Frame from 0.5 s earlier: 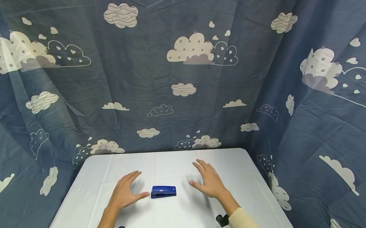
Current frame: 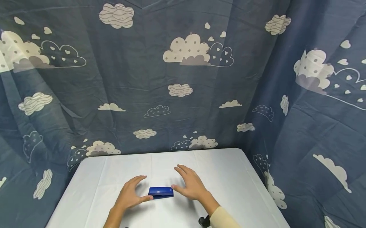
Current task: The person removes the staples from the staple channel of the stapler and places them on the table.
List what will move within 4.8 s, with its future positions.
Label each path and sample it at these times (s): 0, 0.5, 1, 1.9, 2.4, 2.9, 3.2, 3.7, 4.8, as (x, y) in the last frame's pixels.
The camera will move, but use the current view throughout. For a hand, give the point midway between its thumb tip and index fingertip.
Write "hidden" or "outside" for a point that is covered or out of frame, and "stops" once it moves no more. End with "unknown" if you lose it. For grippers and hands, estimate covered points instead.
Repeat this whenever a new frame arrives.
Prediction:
left hand: (155, 185) (159, 189) (161, 191) stops
right hand: (178, 176) (164, 182) (160, 186) (158, 189) (164, 184) (175, 179) (182, 179) (192, 182) (184, 178)

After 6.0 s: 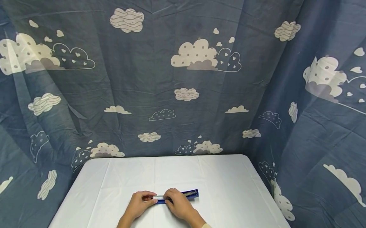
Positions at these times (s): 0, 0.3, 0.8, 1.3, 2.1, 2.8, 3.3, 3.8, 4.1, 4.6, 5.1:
silver strip of staples: (163, 198) (164, 197) (164, 196) (166, 197) (165, 197) (164, 197) (167, 194) (176, 191) (183, 188) (197, 185) (206, 186)
right hand: (170, 198) (170, 198) (172, 197) (174, 197) (172, 196) (171, 194) (174, 192) (182, 189) (190, 187) (204, 184) (212, 186)

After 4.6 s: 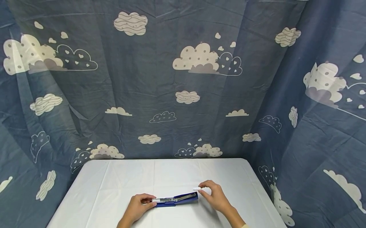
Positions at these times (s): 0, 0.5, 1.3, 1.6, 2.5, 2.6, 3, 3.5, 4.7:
silver strip of staples: (197, 188) (206, 189) (208, 198) (208, 199) (208, 199) (208, 199) (208, 199) (208, 199) hidden
right hand: (203, 187) (212, 189) (214, 196) (214, 197) (214, 198) (214, 198) (214, 198) (214, 198) (199, 180)

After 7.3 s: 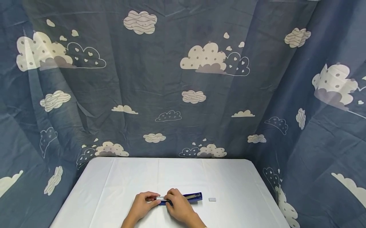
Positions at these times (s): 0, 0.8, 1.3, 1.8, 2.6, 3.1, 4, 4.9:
silver strip of staples: (160, 198) (160, 198) (160, 198) (160, 198) (168, 194) (177, 190) (202, 188) (214, 192)
right hand: (171, 199) (169, 199) (167, 196) (167, 196) (176, 192) (185, 188) (209, 187) (221, 191)

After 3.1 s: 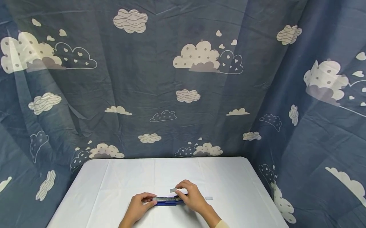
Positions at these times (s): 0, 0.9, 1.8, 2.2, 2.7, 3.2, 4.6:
silver strip of staples: (173, 190) (198, 188) (210, 191) (215, 195) (219, 197) stops
right hand: (181, 188) (205, 186) (217, 190) (221, 193) (226, 195) stops

